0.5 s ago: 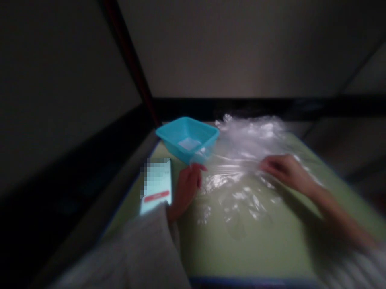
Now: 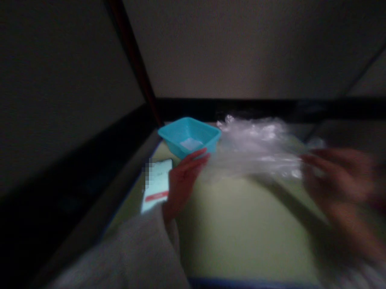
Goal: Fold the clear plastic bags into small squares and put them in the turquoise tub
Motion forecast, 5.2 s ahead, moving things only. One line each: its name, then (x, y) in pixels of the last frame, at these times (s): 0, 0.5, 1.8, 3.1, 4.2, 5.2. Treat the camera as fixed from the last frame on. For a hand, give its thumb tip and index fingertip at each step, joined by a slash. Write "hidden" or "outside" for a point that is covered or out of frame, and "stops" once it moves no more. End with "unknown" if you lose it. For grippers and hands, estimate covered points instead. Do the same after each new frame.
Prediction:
clear plastic bag: (250, 166) (256, 203) (251, 220) (255, 216) (255, 223) (246, 221)
left hand: (203, 166)/(207, 163) (199, 182)/(209, 170) (234, 225)/(236, 194) (229, 224)/(233, 192) (257, 214)/(249, 181) (226, 208)/(221, 180)
right hand: (302, 160)/(299, 162) (333, 258)/(307, 235) (247, 186)/(238, 170) (272, 168)/(266, 167) (246, 188)/(237, 175) (247, 234)/(245, 194)

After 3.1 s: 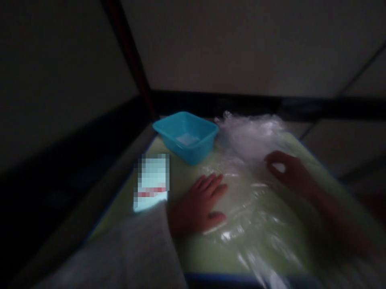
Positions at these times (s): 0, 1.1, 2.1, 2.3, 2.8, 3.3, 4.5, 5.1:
clear plastic bag: (250, 213) (250, 220) (242, 217) (241, 216) (239, 216) (240, 218) stops
left hand: (224, 220)/(229, 188) (252, 211)/(246, 178) (222, 205)/(218, 176) (222, 204)/(218, 176) (222, 203)/(218, 176) (219, 197)/(216, 171) (228, 226)/(220, 197) (212, 228)/(209, 198)
right hand: (268, 165)/(263, 164) (242, 185)/(233, 172) (242, 230)/(241, 191) (254, 228)/(256, 192) (252, 251)/(261, 205) (258, 252)/(264, 204) (264, 250)/(268, 208) (275, 263)/(273, 216)

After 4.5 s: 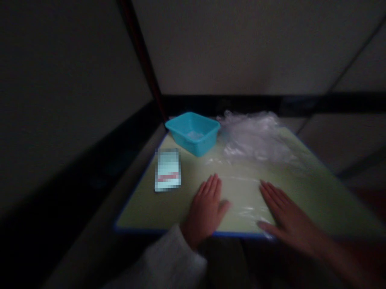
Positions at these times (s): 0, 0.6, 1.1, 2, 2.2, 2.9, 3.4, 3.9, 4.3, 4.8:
left hand: (229, 205)/(222, 183) (217, 207)/(213, 184) (229, 184)/(230, 165) (219, 180)/(221, 165) (210, 169)/(215, 164) (210, 170)/(217, 164) (210, 174)/(220, 166) (210, 174)/(220, 169) (209, 173)/(218, 169) (208, 170)/(215, 163)
right hand: (260, 224)/(262, 189) (269, 233)/(267, 195) (242, 177)/(234, 158) (240, 171)/(232, 157) (242, 166)/(235, 162) (244, 174)/(235, 170) (242, 179)/(233, 172) (240, 180)/(230, 174) (242, 176)/(233, 174) (242, 186)/(233, 172)

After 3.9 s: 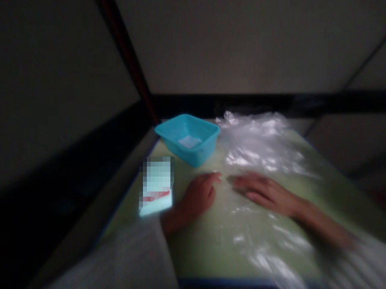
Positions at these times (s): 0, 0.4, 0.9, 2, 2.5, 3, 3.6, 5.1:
clear plastic bag: (250, 221) (250, 221) (250, 221) (252, 221) (252, 220) (252, 219) (253, 220) (241, 228)
left hand: (210, 187)/(221, 181) (209, 186)/(219, 180) (207, 183)/(216, 174) (213, 186)/(222, 175) (223, 196)/(227, 175) (224, 198)/(227, 174) (227, 216)/(242, 213) (231, 226)/(248, 223)
right hand: (247, 197)/(234, 189) (249, 192)/(238, 187) (249, 203)/(238, 185) (246, 204)/(233, 185) (246, 202)/(234, 178) (250, 190)/(239, 179) (254, 187)/(242, 183) (248, 197)/(238, 192)

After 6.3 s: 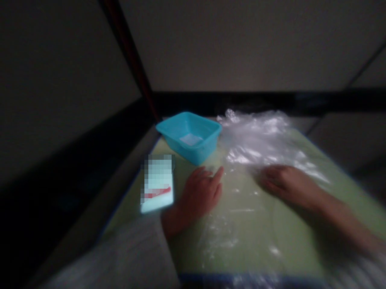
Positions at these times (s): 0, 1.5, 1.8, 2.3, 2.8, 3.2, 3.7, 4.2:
left hand: (219, 184)/(224, 170) (232, 206)/(244, 199) (233, 208)/(244, 200) (231, 191)/(237, 191) (230, 192)/(237, 198) (228, 196)/(237, 200) unknown
right hand: (262, 182)/(266, 184) (256, 194)/(250, 187) (258, 196)/(257, 196) (258, 201)/(260, 204) (262, 191)/(262, 205) (252, 200)/(262, 210) outside (275, 288)/outside

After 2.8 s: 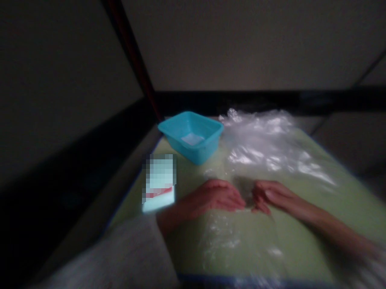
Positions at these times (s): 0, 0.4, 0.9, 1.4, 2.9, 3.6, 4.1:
clear plastic bag: (241, 225) (241, 227) (237, 219) (237, 218) (238, 188) stops
right hand: (265, 192)/(264, 207) (254, 202)/(265, 211) outside outside (263, 201)/(256, 168) (260, 192)/(261, 171) (260, 189)/(261, 172)

